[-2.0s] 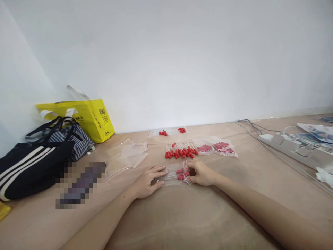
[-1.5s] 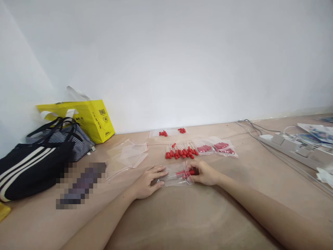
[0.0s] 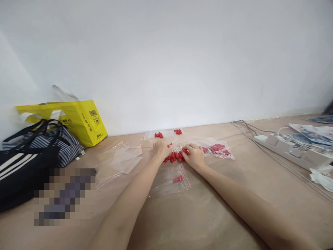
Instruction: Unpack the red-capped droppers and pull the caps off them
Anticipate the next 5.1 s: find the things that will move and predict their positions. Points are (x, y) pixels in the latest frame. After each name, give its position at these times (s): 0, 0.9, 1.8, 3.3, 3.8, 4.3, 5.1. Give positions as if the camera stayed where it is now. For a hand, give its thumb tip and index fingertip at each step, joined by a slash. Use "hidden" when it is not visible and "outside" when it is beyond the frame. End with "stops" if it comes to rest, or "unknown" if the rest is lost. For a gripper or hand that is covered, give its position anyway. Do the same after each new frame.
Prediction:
clear zip bag: (169, 181) (169, 181) (167, 180) (166, 181) (170, 182) (168, 183) (207, 147)
bunch of red-capped droppers: (184, 151) (176, 155) hidden hidden hidden hidden hidden
few red-capped droppers: (175, 180) (175, 180) (182, 172) (161, 156) (159, 158) stops
left hand: (170, 146)/(168, 148) (159, 162)/(159, 165) (163, 192)/(167, 178) (164, 149)/(161, 151) (167, 186)/(168, 172) (167, 185)/(169, 173) (165, 182)/(167, 172)
right hand: (184, 151)/(182, 151) (171, 154)/(173, 155) (185, 172)/(186, 172) (185, 174)/(183, 173) (180, 184)/(175, 180) (180, 179)/(184, 177) (216, 152)/(211, 146)

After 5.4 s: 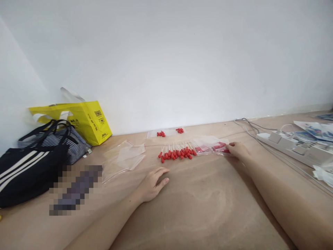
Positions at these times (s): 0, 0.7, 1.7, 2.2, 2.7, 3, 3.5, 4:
clear zip bag: (217, 145) (199, 150) (167, 178) (165, 176) (165, 179) (165, 180) (165, 182) (162, 184)
left hand: (168, 179)/(170, 172) (164, 172)/(166, 164) (172, 184)/(169, 169) (176, 175)/(178, 167) (175, 170)/(181, 174) (176, 172)/(178, 176) (174, 170)/(176, 176) (170, 168)/(172, 175)
right hand: (227, 146)/(227, 147) (213, 137)/(214, 142) (181, 174)/(184, 178) (179, 179)/(183, 181) (181, 177)/(182, 183) (185, 176)/(181, 178) (182, 172)/(178, 178) (183, 172)/(181, 178)

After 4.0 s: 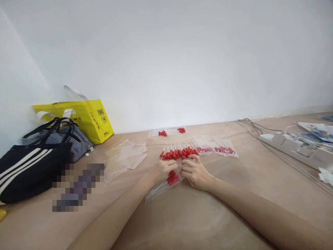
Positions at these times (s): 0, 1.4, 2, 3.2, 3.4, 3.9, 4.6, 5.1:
small bunch of red-capped droppers: hidden (174, 177) (181, 172) (196, 149) stops
handful of red-capped droppers: hidden hidden (171, 180) (171, 180) (171, 180) (171, 180) (177, 179) (182, 180)
left hand: (172, 167)/(174, 174) (168, 187)/(169, 170) (168, 185)/(170, 174) (165, 185)/(169, 174) (165, 185)/(169, 174) (165, 184)/(170, 174) (165, 184)/(170, 175) (164, 186)/(168, 173)
right hand: (185, 172)/(183, 178) (177, 186)/(175, 172) (183, 180)/(180, 172) (195, 150)/(192, 148) (192, 153)/(192, 147) (186, 174)/(185, 175) (178, 187)/(177, 180) (188, 185)/(183, 178)

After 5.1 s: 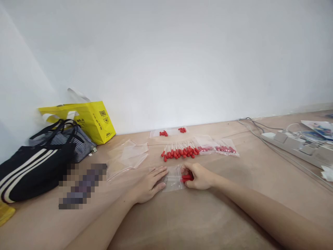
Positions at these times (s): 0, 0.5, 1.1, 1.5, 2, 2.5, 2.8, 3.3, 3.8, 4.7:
clear zip bag: (167, 179) (159, 179) stops
handful of red-capped droppers: (183, 178) (190, 171) (190, 163) (173, 169) (154, 155) (156, 156) (158, 157) (159, 157) (159, 157) (161, 156)
left hand: (165, 184)/(169, 172) (156, 186)/(161, 172) (163, 173)/(165, 171) (173, 162)/(174, 166) (160, 151)/(157, 152) unknown
right hand: (189, 184)/(184, 177) (196, 176)/(190, 172) (191, 166)/(190, 163) (174, 175)/(172, 169) (177, 175)/(176, 172) (178, 176)/(176, 174) (178, 177)/(176, 175) (178, 177)/(176, 175) (179, 178)/(176, 175) (183, 172)/(181, 171)

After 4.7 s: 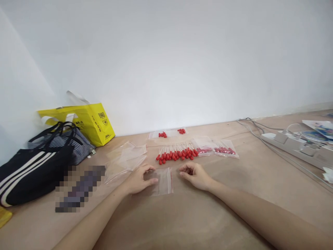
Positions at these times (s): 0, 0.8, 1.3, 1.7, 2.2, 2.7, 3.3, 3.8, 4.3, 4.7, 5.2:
clear zip bag: (155, 182) (184, 164) (211, 145) (209, 143) stops
clear zip bag: (223, 150) (223, 150) (223, 150) (224, 150) (245, 151) (176, 189) (169, 180) (167, 182) stops
left hand: (156, 177)/(156, 170) (167, 180)/(168, 179) (167, 184)/(169, 183) (167, 184)/(170, 183) (167, 184)/(170, 183) (170, 187)/(172, 173) (168, 179)/(166, 169) (177, 172)/(184, 175) (177, 171)/(180, 177) (177, 172)/(178, 177) (176, 172)/(178, 179)
right hand: (181, 174)/(180, 173) (192, 157)/(193, 153) (217, 146)/(215, 144) (228, 147)/(233, 151) (239, 144)/(242, 147) (180, 176)/(181, 172) (182, 179)/(185, 183) (179, 181)/(186, 185) (188, 174)/(183, 174) (183, 176)/(183, 178) (183, 174)/(181, 179)

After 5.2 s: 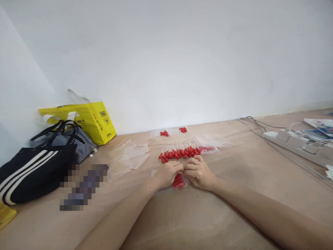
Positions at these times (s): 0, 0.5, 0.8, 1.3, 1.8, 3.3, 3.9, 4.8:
clear zip bag: (170, 181) (170, 185) (170, 187) (170, 189) (171, 190) (177, 180) (177, 179) (175, 177)
left hand: (179, 170)/(180, 177) (180, 171)/(179, 178) (179, 171)/(180, 177) (183, 175)/(182, 178) (182, 175)/(180, 180) (178, 188)/(180, 169) (177, 186)/(178, 169) (177, 183)/(176, 165)
right hand: (186, 172)/(184, 177) (188, 173)/(185, 178) (188, 173)/(185, 178) (188, 173)/(188, 178) (186, 176)/(188, 181) (186, 175)/(184, 174) (190, 189)/(183, 171) (184, 186)/(185, 176)

